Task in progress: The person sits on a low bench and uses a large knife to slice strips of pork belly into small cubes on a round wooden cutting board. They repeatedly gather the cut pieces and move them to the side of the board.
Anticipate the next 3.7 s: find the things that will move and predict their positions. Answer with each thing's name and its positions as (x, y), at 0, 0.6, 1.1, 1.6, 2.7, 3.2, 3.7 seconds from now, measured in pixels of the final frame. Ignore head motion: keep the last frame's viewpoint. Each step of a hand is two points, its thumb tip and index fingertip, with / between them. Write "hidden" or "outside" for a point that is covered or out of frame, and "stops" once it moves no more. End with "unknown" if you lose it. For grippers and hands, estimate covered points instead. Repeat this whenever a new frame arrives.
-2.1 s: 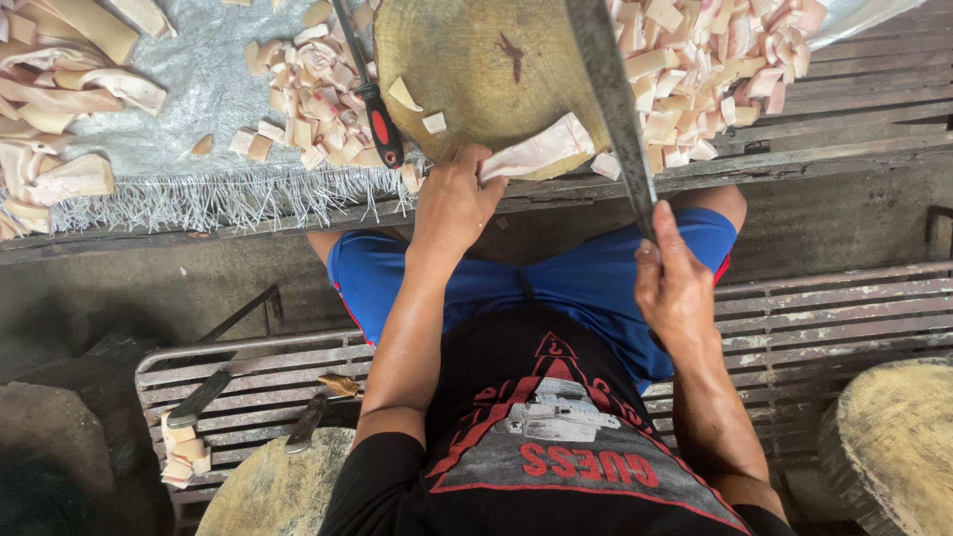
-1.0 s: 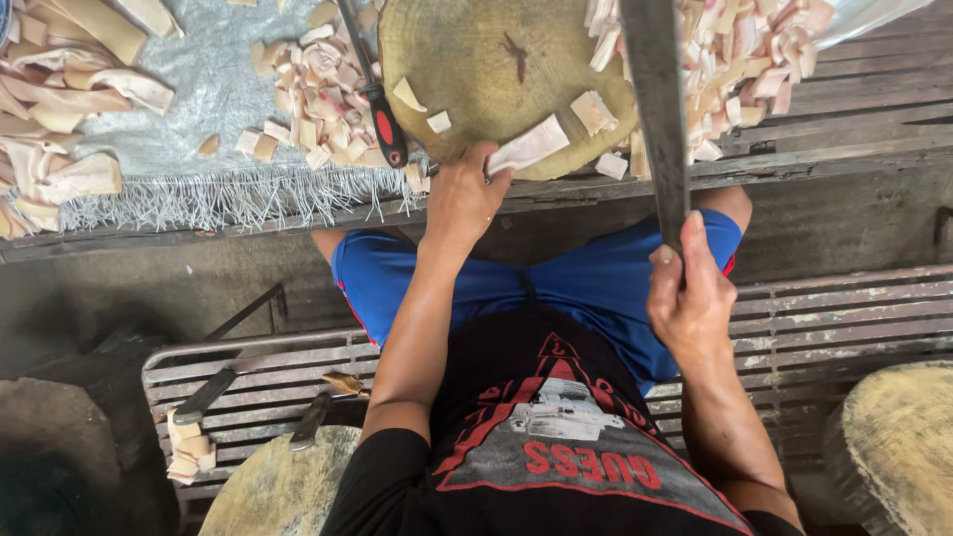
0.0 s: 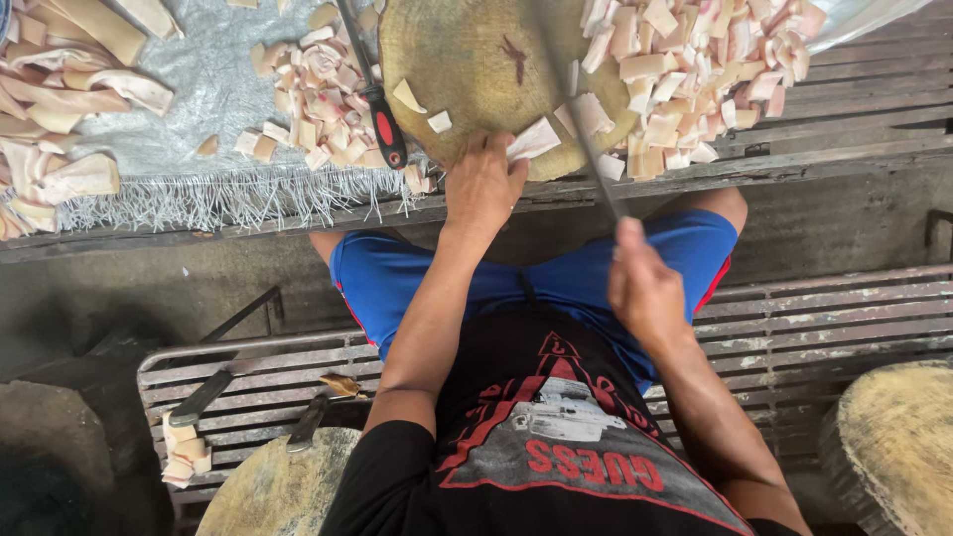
large knife with wooden handle: (584, 141) (564, 151) (620, 103) (633, 66) (551, 60) stops
heap of pork cubes: (703, 71) (703, 71) (703, 71) (703, 71) (819, 6) outside outside
left hand: (526, 163)/(510, 143) (520, 161)/(509, 144) (551, 147)/(542, 99) (584, 105)/(574, 39) (663, 186)/(671, 139) (718, 77)/(726, 10) (660, 212)/(667, 202)
right hand: (617, 256)/(628, 213) (617, 257)/(618, 217) (677, 196)/(674, 159) (643, 131)/(654, 67) (667, 115)/(734, 54) outside outside

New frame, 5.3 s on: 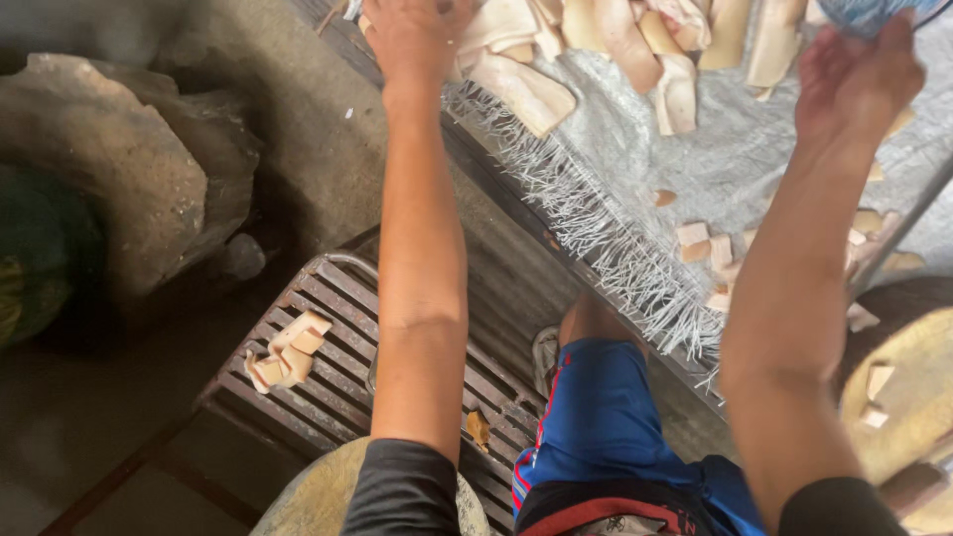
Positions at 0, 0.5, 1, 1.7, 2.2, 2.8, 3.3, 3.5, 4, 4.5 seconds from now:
bunch of long pork strips: (558, 37) (572, 28) (631, 49) (670, 98) (671, 101) (759, 142) (863, 185) outside (936, 306) (945, 285)
blue patterned plate: (879, 12) (921, 4) stops
left hand: (468, 11)/outside outside (587, 38)/(557, 7) (612, 146)/(497, 121) (573, 153)/(527, 91) (731, 133)/(662, 18) (832, 220)/(899, 84) (896, 298)/outside (846, 263)/(944, 222) (733, 192)/(755, 103)

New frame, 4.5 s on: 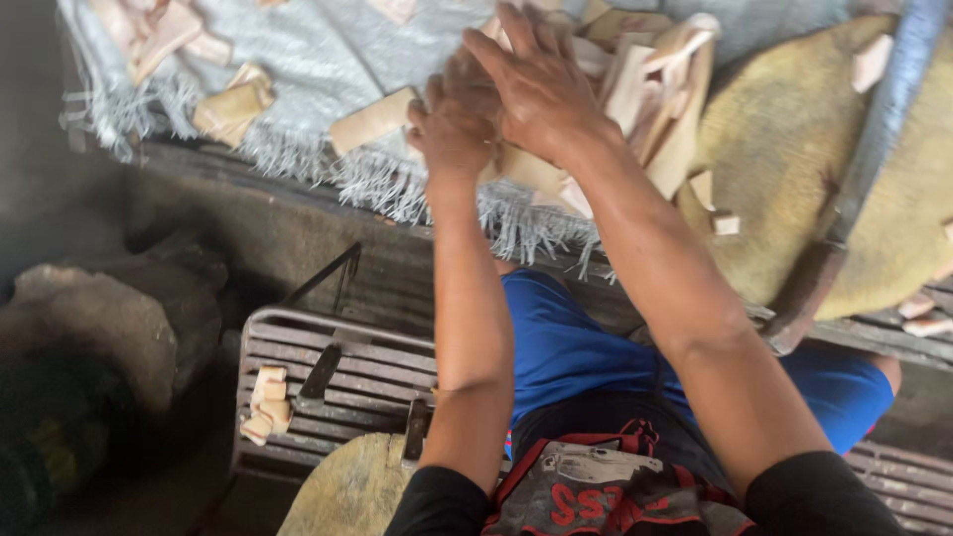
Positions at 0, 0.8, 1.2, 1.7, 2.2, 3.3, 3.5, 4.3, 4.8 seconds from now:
large knife with wooden handle: (874, 149) (874, 149) (874, 149) (874, 149) (874, 149) (947, 309) (940, 319) outside outside
bunch of long pork strips: (633, 97) (636, 103) (625, 104) (628, 125) stops
short flat pork strip: (372, 119) (372, 119) (372, 119) (372, 119) (386, 129) (870, 281) (859, 265) (842, 277) (836, 275)
left hand: (490, 120)/(453, 51) (458, 139)/(414, 72) (639, 89)/(590, 21) (511, 104)/(482, 83) (396, 134)/(385, 106) (855, 290)/(865, 255) (815, 282)/(837, 246) (785, 294)/(815, 257) (778, 287)/(799, 265)
right hand: (517, 112)/(480, 37) (655, 55)/outside (651, 104)/(680, 51) (509, 114)/(494, 77) (407, 134)/(404, 118) (869, 369)/(920, 349) (877, 374)/(904, 365) (909, 405)/outside (915, 422)/outside

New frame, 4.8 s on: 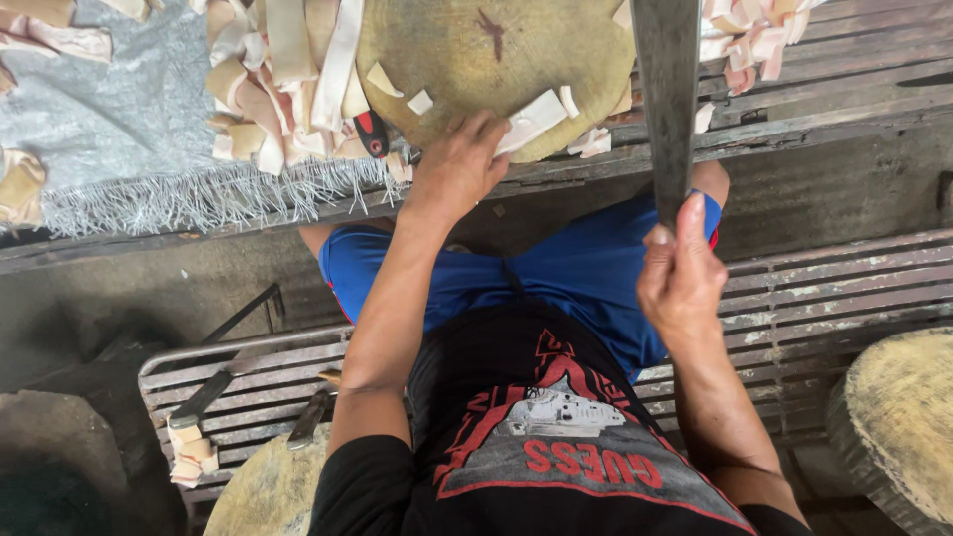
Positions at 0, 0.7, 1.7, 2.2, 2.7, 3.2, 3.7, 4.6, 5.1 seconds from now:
large knife with wooden handle: (670, 112) (569, 115) (561, 129) (560, 125) (655, 42) (648, 78) (554, 52) (597, 73) (611, 86)
bunch of long pork strips: (283, 82) (283, 82) (283, 82) (283, 82) (283, 82) (283, 82) (263, 82) (304, 68) (291, 64)
short flat pork strip: (527, 122) (516, 124) (503, 132) hidden hidden hidden hidden hidden hidden
left hand: (504, 159)/(504, 129) (507, 153)/(500, 139) (510, 155)/(498, 137) (461, 138)/(456, 114) (365, 83)/(334, 41) (432, 101)/(404, 50) (375, 60)/outside (479, 37)/outside (465, 90)/(447, 75)
right hand: (654, 228)/(684, 193) (623, 238)/(626, 196) (615, 246)/(624, 204) (614, 242)/(620, 202) (678, 147)/(692, 99) (654, 172)/(674, 124) (580, 117)/(582, 60) (610, 163)/(625, 108) (617, 176)/(634, 121)

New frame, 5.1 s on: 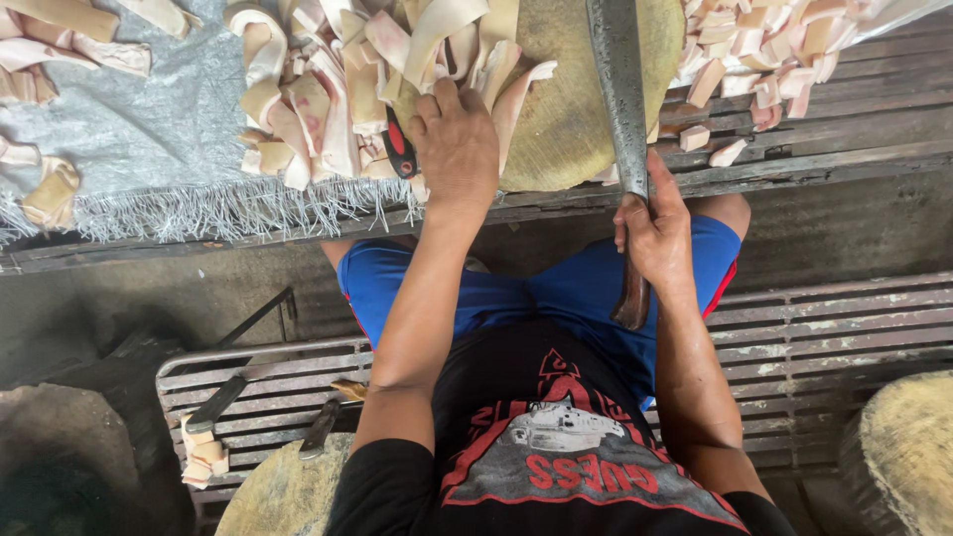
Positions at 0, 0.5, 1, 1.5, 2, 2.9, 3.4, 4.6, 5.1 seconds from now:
large knife with wooden handle: (627, 116) (686, 115) (666, 123) (732, 142) (709, 142) (689, 129) (642, 128) (715, 147) (730, 156)
medium pork strip: hidden (597, 51) (553, 94) (557, 88) (568, 103) (587, 130) (576, 133) (596, 130) (604, 127)
curved pinkish pork strip: (511, 104) (612, 109) (562, 37) stops
left hand: (482, 115)/(466, 101) (601, 59)/outside (563, 97)/(518, 60) (562, 95)/(515, 58) (597, 114)/(552, 41) (570, 138)/(576, 120) (532, 156)/(542, 122) (588, 150)/(585, 119) (601, 153)/(591, 116)
right hand: (630, 202)/(649, 149) (675, 202)/(708, 152) (679, 237)/(704, 186) (683, 251)/(723, 214) (697, 249)/(730, 200) (686, 252)/(714, 210) (660, 263)/(681, 218) (695, 276)/(727, 239) (694, 282)/(731, 248)

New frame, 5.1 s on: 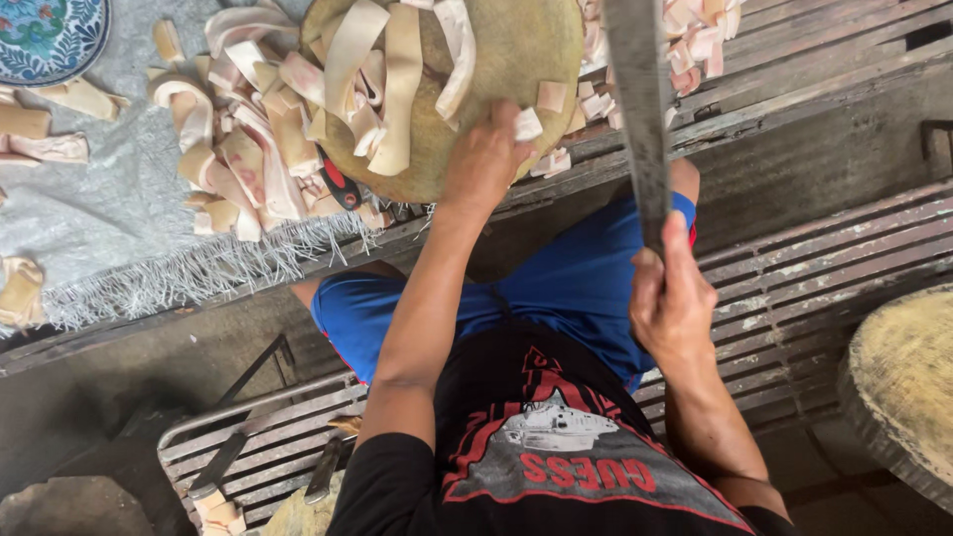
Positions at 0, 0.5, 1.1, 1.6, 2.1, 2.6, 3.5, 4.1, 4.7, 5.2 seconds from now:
large knife with wooden handle: (645, 131) (583, 136) (584, 125) (698, 126) (634, 127) (616, 118) (605, 128) (507, 158) (553, 142) (587, 90)
curved pinkish pork strip: (459, 52) (459, 52) (500, 97) (488, 137) (489, 140) (492, 139) (494, 136) (486, 147) hidden hidden
left hand: (530, 150)/(511, 117) (471, 101)/(440, 61) (473, 149)/(479, 117) (454, 188)/(459, 150) (460, 184)/(463, 153) (472, 178)/(473, 150) (486, 168)/(486, 143) (479, 171)/(469, 142) (395, 135)/(370, 97) (420, 102)/(407, 65)
right hand: (640, 259)/(664, 220) (621, 264)/(631, 220) (626, 230)/(632, 184) (663, 241)/(701, 206) (636, 242)/(653, 199) (623, 235)/(639, 195) (614, 250)/(631, 212) (590, 262)/(588, 221) (603, 256)/(607, 213) (633, 191)/(631, 146)

